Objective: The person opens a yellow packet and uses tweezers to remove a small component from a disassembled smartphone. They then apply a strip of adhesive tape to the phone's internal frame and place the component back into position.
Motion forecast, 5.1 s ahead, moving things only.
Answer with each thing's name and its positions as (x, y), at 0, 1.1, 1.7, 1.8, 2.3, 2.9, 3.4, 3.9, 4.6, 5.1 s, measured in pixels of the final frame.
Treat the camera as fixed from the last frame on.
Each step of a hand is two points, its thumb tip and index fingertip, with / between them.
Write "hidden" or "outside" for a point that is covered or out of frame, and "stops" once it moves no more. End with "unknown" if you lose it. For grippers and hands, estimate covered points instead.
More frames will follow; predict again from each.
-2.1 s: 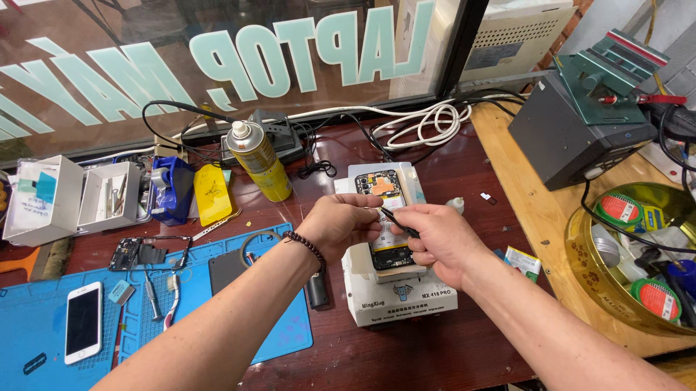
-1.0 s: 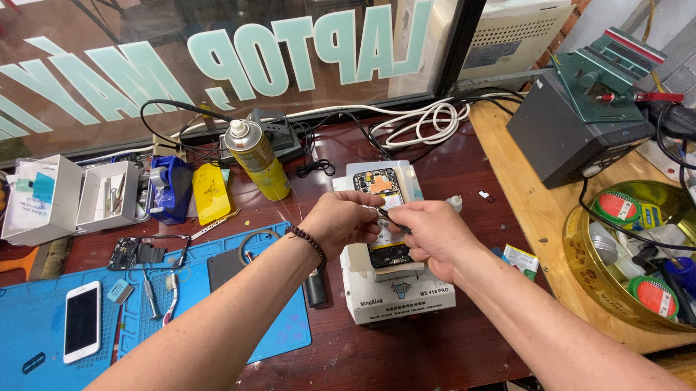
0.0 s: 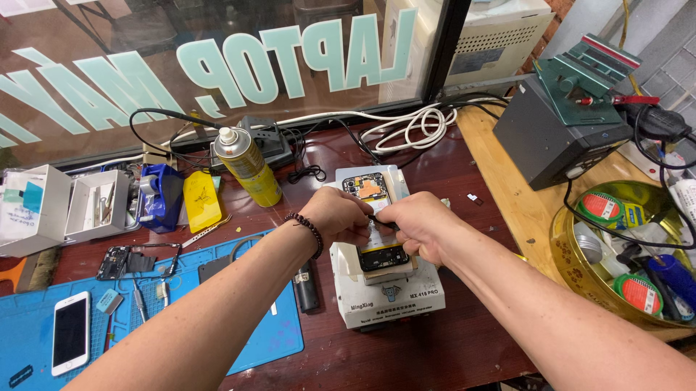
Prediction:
black thread snips: (384, 223) (387, 188) (416, 171) (415, 171) (412, 173) (405, 173) (403, 171) (412, 159) (343, 202) (309, 205)
narrow yellow tape strip: hidden (364, 204) (380, 195) (382, 194) hidden hidden hidden (382, 170) (323, 190) (292, 198)
left hand: (365, 220)/(371, 213) (367, 212)/(360, 205) (358, 197)/(362, 191) (368, 194)/(364, 187) (378, 194)/(374, 188) (378, 194)/(373, 187) (377, 194)/(372, 188) (377, 175)/(381, 175) (318, 195)/(322, 196) (287, 203)/(288, 206)
right hand: (380, 217)/(380, 220) (373, 207)/(366, 194) (402, 188)/(402, 177) (400, 190)/(400, 179) (397, 193)/(397, 180) (391, 192)/(392, 182) (390, 191)/(392, 182) (387, 170)/(394, 162) (339, 185)/(334, 198) (302, 195)/(305, 203)

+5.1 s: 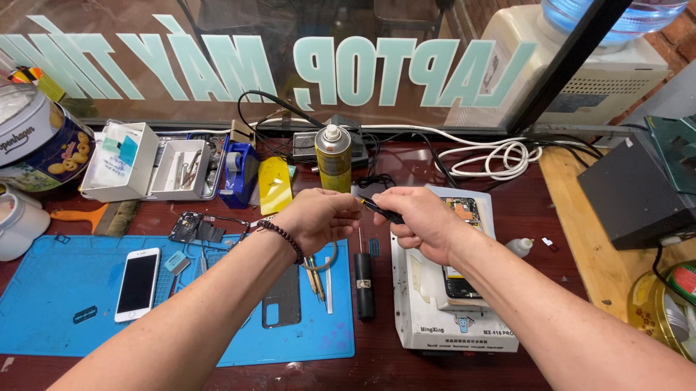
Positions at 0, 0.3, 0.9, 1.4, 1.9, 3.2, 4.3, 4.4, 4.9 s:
black thread snips: (383, 212) (380, 212) (414, 187) (433, 191) (423, 213) (370, 229) (406, 206) (425, 215) (481, 210)
narrow yellow tape strip: (362, 201) (359, 200) (394, 205) (427, 210) (410, 199) (344, 213) (402, 226) (409, 227) (470, 218)
left hand: (357, 204)/(356, 207) (357, 205)/(356, 208) (381, 194)/(386, 192) (398, 194)/(403, 193) (389, 198)/(389, 196) (339, 211)/(341, 209) (380, 217)/(371, 198) (400, 223)/(389, 201) (440, 220)/(433, 201)
right hand: (378, 200)/(379, 209) (374, 201)/(376, 208) (394, 196)/(398, 175) (421, 203)/(423, 184) (425, 193)/(417, 206) (363, 212)/(363, 223) (397, 218)/(391, 213) (413, 226)/(408, 220) (467, 214)/(466, 207)

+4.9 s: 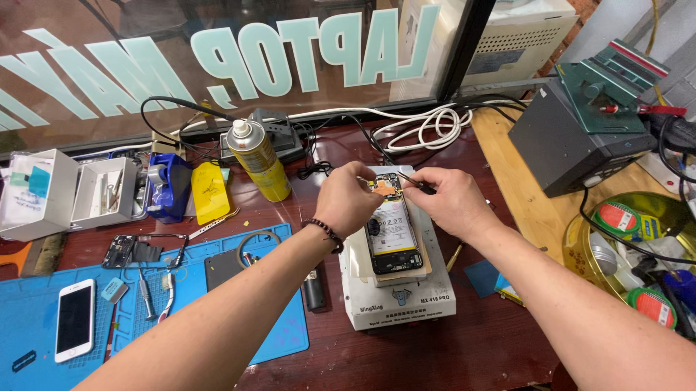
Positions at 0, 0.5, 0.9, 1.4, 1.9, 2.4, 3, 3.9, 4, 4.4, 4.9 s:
black thread snips: (418, 184) (409, 200) (408, 205) (334, 191) (315, 220) (323, 205) (348, 184) (360, 184) (362, 184) (367, 181) hidden
thin roll of adhesive tape: (259, 250) (259, 250) (259, 250) (259, 250) (275, 247) (293, 242) (311, 207) (325, 218) (319, 223) (318, 229) (305, 228)
left hand: (382, 200)/(374, 182) (364, 190)/(358, 184) (348, 207)/(344, 203) (317, 187)/(323, 191) (293, 254)/(285, 252) (280, 233)/(284, 228) (315, 192)/(314, 163) (335, 204)/(340, 191) (335, 206)/(339, 199) (338, 208)/(338, 198) (316, 205)/(316, 203)
right hand: (404, 190)/(404, 182) (398, 210)/(396, 204) (397, 214)/(394, 206) (331, 209)/(325, 177) (303, 236)/(310, 231) (307, 211)/(304, 197) (317, 193)/(312, 191) (337, 196)/(343, 196) (338, 195)/(342, 195) (339, 191)/(343, 190) (355, 185)/(345, 180)

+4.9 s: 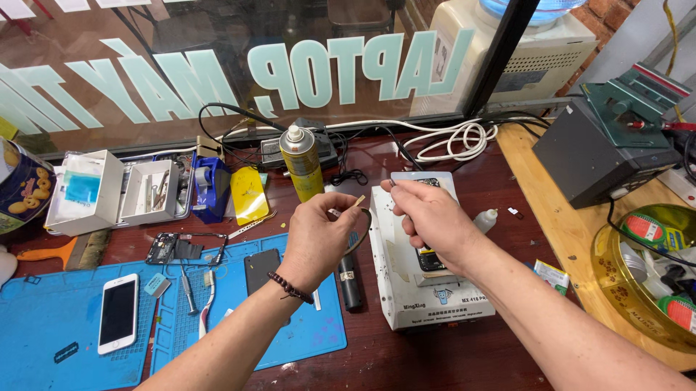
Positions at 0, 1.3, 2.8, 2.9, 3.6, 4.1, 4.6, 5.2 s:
black thread snips: hidden (458, 208) (407, 205) (408, 205) (421, 192) (415, 190) (443, 182) (432, 207)
thin roll of adhesive tape: (348, 228) (389, 265) (383, 268) (384, 268) (381, 268) (389, 267) (391, 266) (386, 263)
left hand: (357, 207)/(355, 206) (388, 225)/(394, 229) (385, 224)/(387, 231) (386, 224)/(391, 230) (387, 226)/(388, 234) (391, 224)/(395, 232) (388, 229)/(392, 232) (375, 224)/(384, 230)
right hand: (396, 188)/(383, 185) (445, 214)/(457, 217) (398, 217)/(403, 218) (397, 216)/(403, 217) (400, 209)/(400, 204) (398, 216)/(395, 201) (421, 201)/(419, 193) (421, 216)/(422, 209)

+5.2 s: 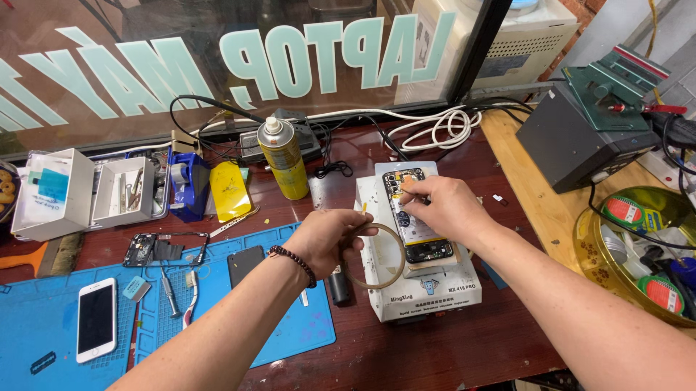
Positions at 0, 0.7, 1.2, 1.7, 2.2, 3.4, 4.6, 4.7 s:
black thread snips: (418, 197) (443, 192) (440, 191) (455, 194) (460, 190) (452, 200) stops
thin roll of adhesive tape: (373, 255) (381, 255) (383, 252) (382, 259) (383, 259) (389, 262) stops
left hand: (361, 216)/(370, 222) (373, 218)/(381, 223) (375, 214)/(380, 217) (376, 221)/(381, 222) (376, 223)/(382, 223) (382, 221)/(386, 225) (384, 225)/(390, 226) (385, 223)/(392, 225)
right hand: (407, 207)/(407, 199) (432, 204)/(442, 200) (437, 201)/(446, 203) (442, 203)/(440, 196) (440, 205)/(448, 200) (442, 208)/(437, 193) (441, 212)/(445, 208) (441, 209)/(445, 206)

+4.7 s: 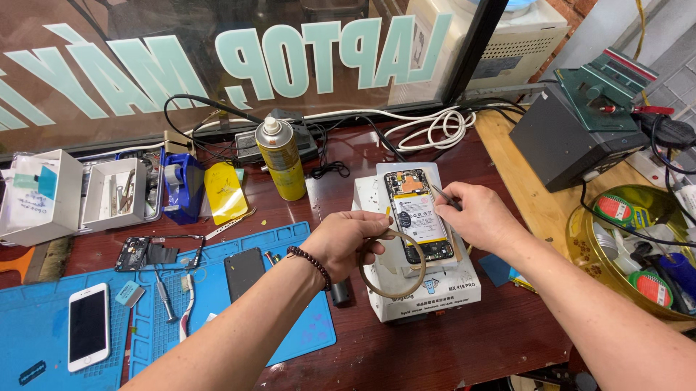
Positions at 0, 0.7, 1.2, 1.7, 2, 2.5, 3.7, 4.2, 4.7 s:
black thread snips: (448, 199) (427, 183) (424, 189) (421, 188) (425, 189) (423, 192) (428, 192) (421, 191) (430, 228)
thin roll of adhesive tape: (393, 264) (405, 257) (401, 252) (405, 249) (405, 250) (404, 252) (399, 253) stops
left hand: (384, 223)/(390, 226) (402, 219)/(404, 220) (390, 214)/(396, 219) (390, 212)/(397, 214) (393, 211)/(400, 213) (391, 215)/(398, 216) (395, 214)/(398, 220) (391, 210)/(392, 214) (388, 208)/(390, 213)
right hand: (438, 209)/(441, 206) (405, 196)/(405, 199) (405, 202)/(403, 210) (403, 201)/(402, 206) (406, 200)/(406, 206) (406, 205)/(404, 212) (410, 205)/(402, 194) (407, 196)/(395, 194) (419, 209)/(407, 215)

